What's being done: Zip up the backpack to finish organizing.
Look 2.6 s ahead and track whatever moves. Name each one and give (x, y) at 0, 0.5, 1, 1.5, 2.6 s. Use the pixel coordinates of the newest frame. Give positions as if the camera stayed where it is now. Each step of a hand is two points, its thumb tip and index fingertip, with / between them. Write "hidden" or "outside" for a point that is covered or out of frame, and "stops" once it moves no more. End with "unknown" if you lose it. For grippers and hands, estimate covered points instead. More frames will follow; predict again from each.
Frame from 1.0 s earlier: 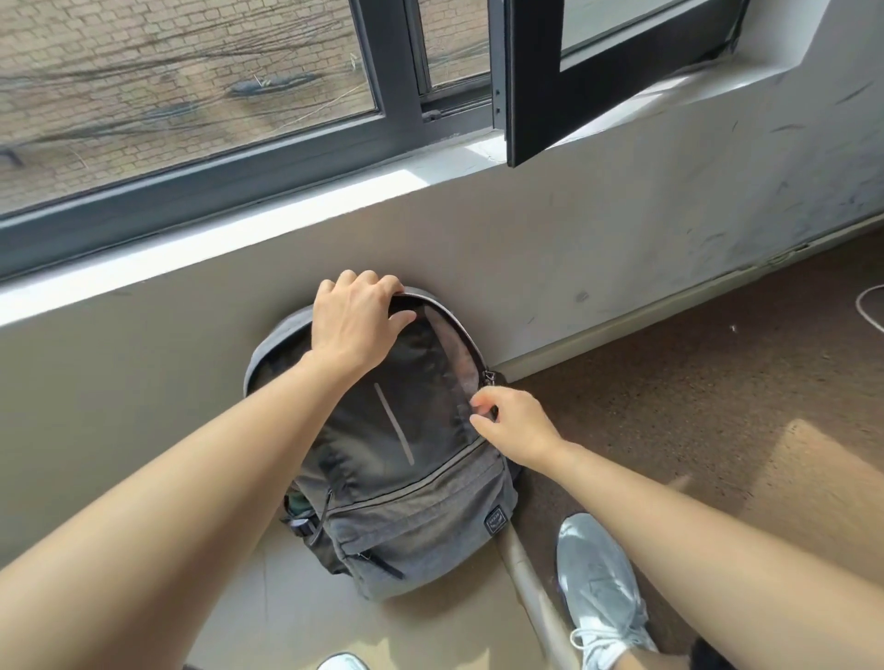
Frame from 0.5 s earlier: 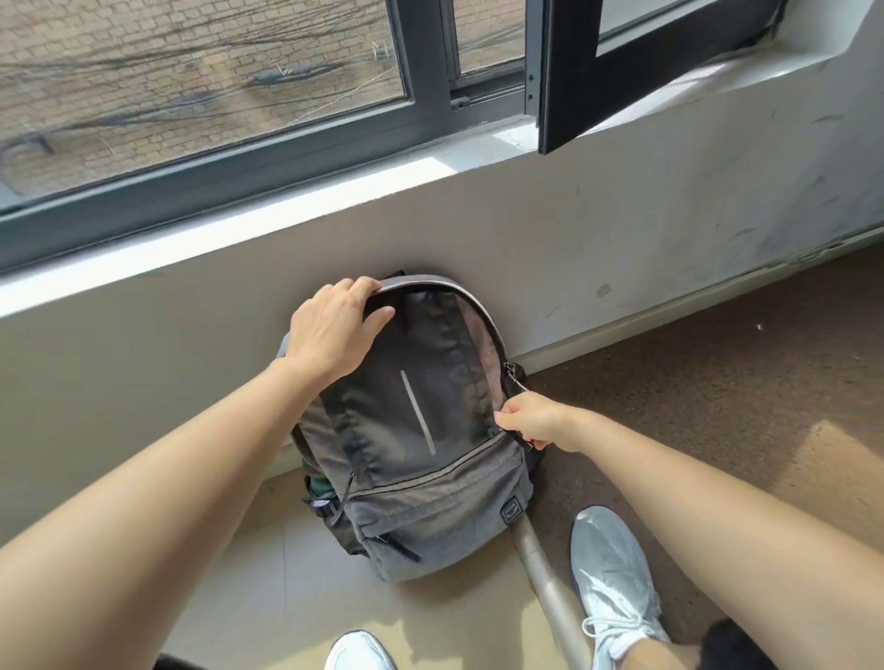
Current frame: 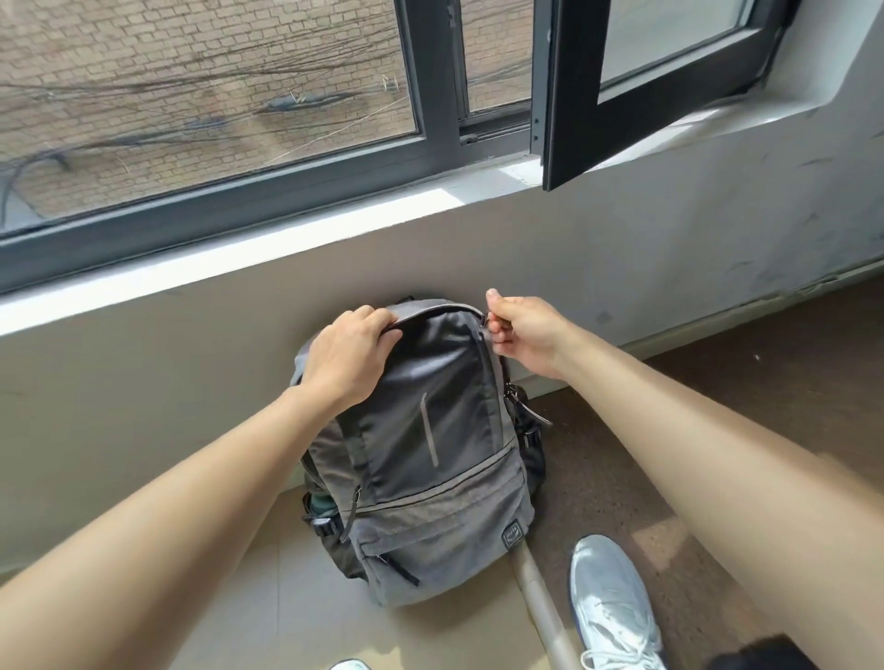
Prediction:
left hand: (393, 327)/(389, 325) (350, 379)/(345, 370) (335, 487)/(344, 502) (350, 470)/(356, 494) (323, 386)/(328, 392)
right hand: (486, 294)/(494, 316) (458, 316)/(474, 305) (338, 412)/(317, 348) (347, 399)/(355, 362) (401, 416)/(388, 363)

